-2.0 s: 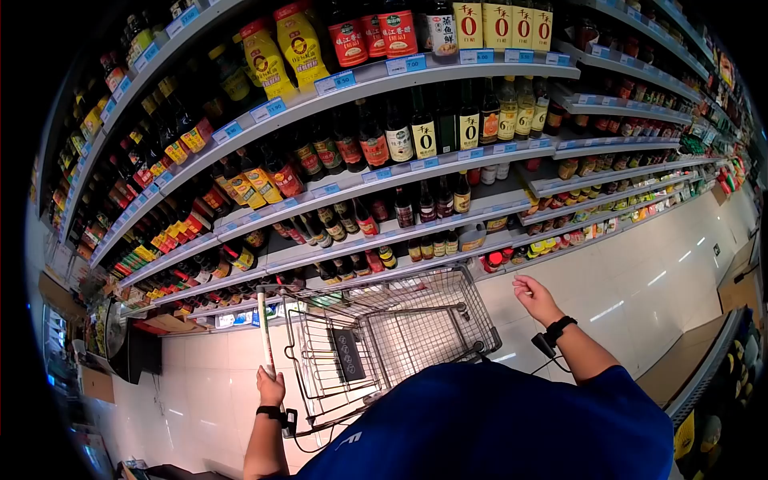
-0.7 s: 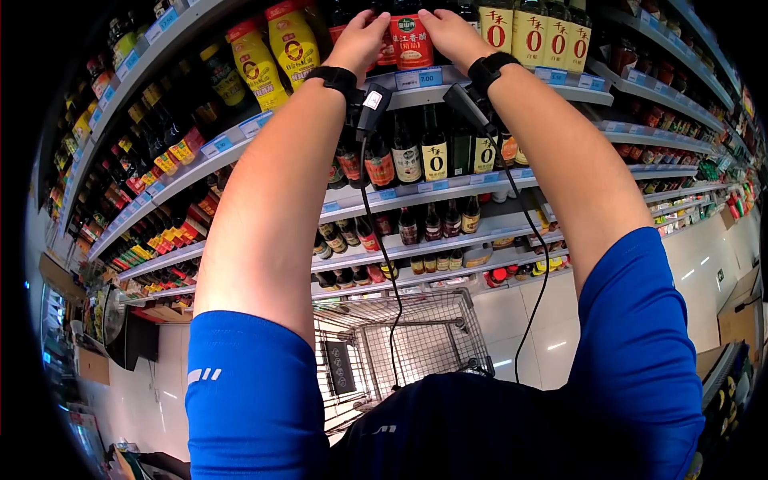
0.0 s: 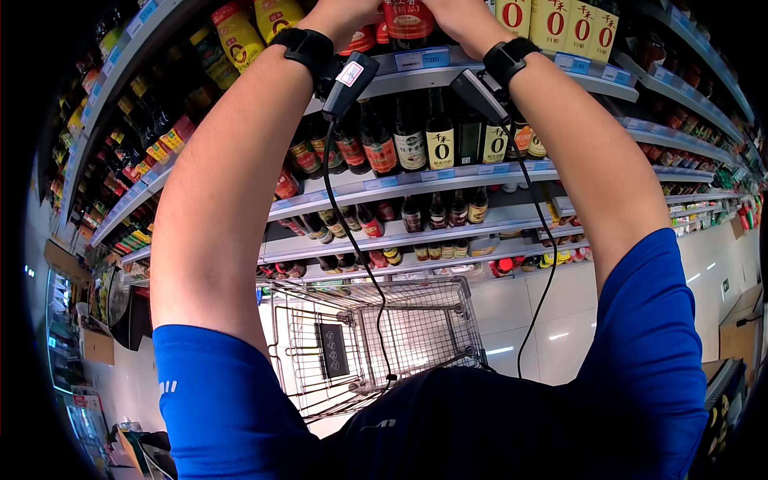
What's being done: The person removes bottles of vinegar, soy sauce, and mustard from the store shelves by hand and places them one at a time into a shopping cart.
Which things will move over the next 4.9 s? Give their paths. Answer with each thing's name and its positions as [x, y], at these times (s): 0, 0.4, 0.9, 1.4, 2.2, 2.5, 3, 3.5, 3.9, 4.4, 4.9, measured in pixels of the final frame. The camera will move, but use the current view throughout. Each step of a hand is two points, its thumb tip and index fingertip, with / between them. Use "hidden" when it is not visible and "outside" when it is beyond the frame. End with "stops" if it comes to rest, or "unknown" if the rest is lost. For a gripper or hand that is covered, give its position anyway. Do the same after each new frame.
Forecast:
dark vinegar bottle with red label: [408, 17] [400, 10] [351, 128] [341, 258] [354, 319] stops
left hand: outside outside [316, 110]/[322, 83] [327, 277]/[321, 249] [355, 321]/[343, 311] [355, 321]/[343, 311] [353, 319]/[340, 312] [350, 322]/[337, 319] [347, 322]/[351, 320] [327, 236]/[338, 222] [480, 4]/outside
right hand: outside outside [332, 110]/[324, 84] [335, 270]/[333, 247] [357, 320]/[352, 309] [354, 318]/[350, 308] [354, 318]/[349, 307] [366, 317]/[366, 307] [376, 306]/[375, 296] [424, 229]/[427, 207] [518, 17]/[519, 13]

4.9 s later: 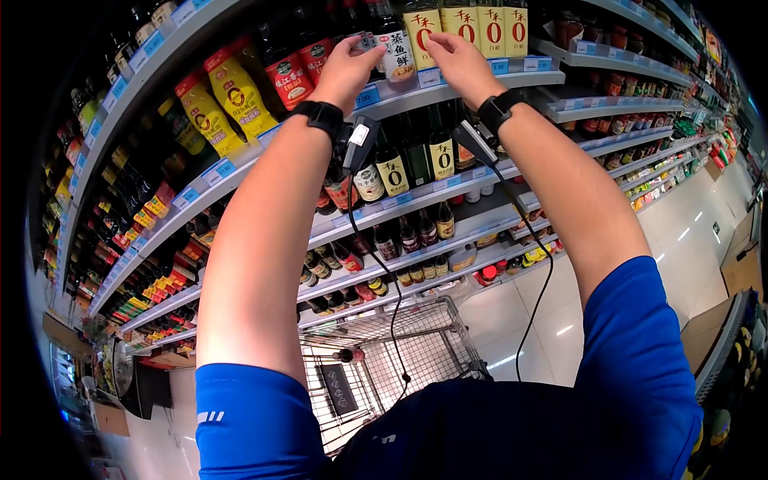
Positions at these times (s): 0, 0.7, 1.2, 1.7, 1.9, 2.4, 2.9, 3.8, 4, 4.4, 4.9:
soy sauce bottle with white label and red cap: [395, 50] [386, 42] [293, 148] [318, 345] [346, 368] [357, 370] stops
left hand: [389, 41]/[363, 36] [394, 35]/[380, 32] [289, 130]/[281, 115] [329, 351]/[314, 342] [355, 369]/[340, 364] [362, 370]/[354, 370] [361, 368]/[354, 368] [361, 363]/[357, 364] [359, 363]/[356, 364] [362, 364]/[356, 367] [359, 348]/[363, 343]
right hand: [426, 41]/[429, 36] [399, 34]/[397, 23] [288, 118]/[281, 93] [328, 347]/[318, 334] [354, 367]/[344, 357] [361, 370]/[353, 361] [360, 368]/[356, 360] [367, 368]/[359, 361] [367, 368]/[358, 360] [369, 368]/[361, 360] [375, 340]/[371, 329]

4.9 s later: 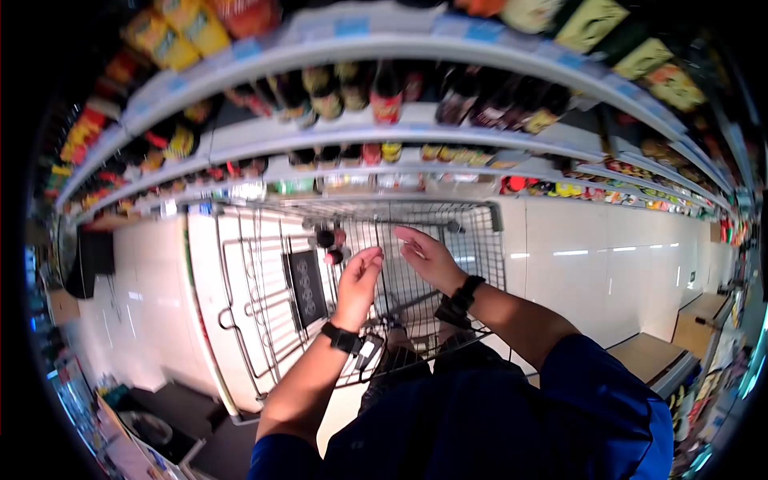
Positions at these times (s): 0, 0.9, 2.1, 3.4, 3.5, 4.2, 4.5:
white vinegar bottle with cream label: hidden hidden hidden [336, 309] [340, 304] [337, 277] [335, 276]

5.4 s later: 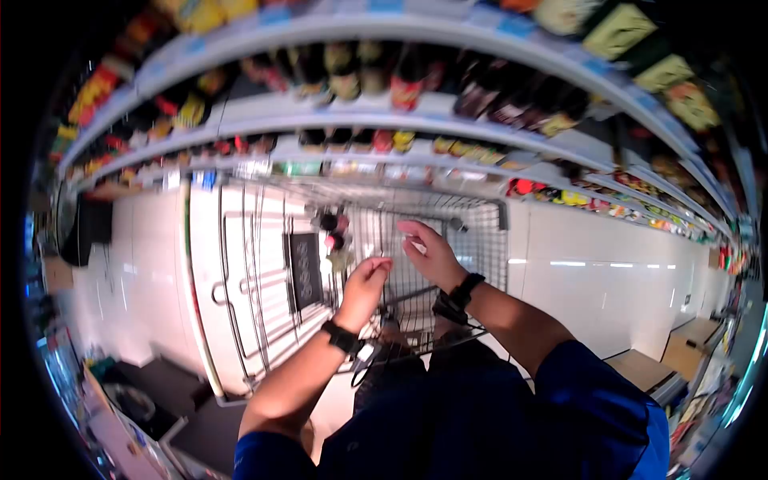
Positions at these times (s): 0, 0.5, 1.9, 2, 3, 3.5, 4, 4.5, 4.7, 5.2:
white vinegar bottle with cream label: hidden hidden hidden hidden [336, 272] [338, 295] [333, 294] stops

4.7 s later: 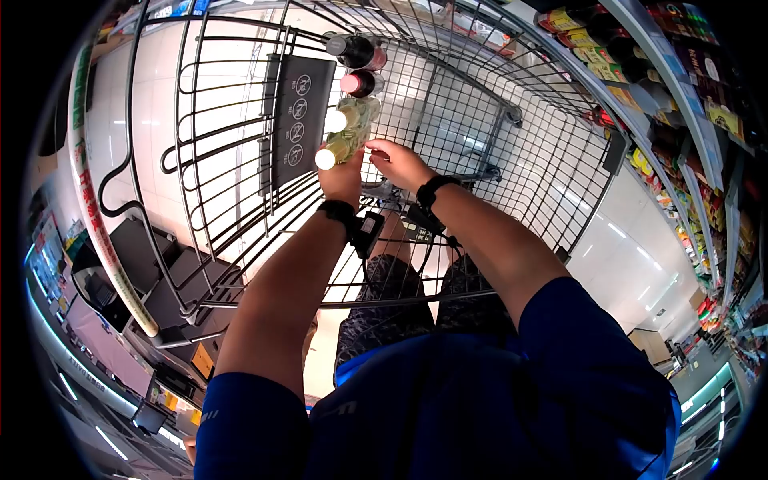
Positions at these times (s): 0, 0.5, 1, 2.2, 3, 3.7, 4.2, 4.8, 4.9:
white vinegar bottle with cream label: hidden hidden hidden hidden hidden hidden outside [343, 219] [342, 203]
left hand: [365, 149]/[338, 137] [402, 190]/[411, 179] unknown
right hand: [370, 156]/[366, 142] [560, 167]/[548, 150] unknown

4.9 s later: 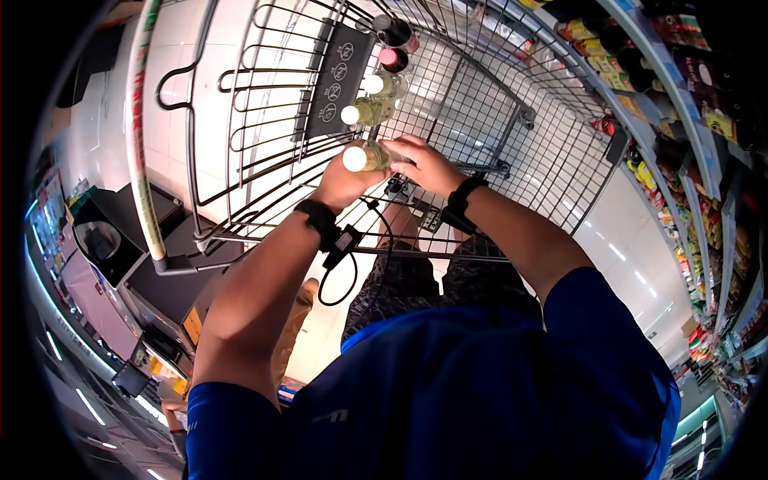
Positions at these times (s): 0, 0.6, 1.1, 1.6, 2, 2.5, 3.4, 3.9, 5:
white vinegar bottle with cream label: [370, 156] [361, 139] [356, 141] stops
left hand: [389, 169]/[382, 150] [380, 143]/[363, 125] [372, 155]/[362, 141] [473, 210]/[471, 200] unknown
right hand: [393, 165]/[383, 138] [379, 135]/[376, 136] [381, 142]/[378, 135] [596, 143]/[589, 122] unknown

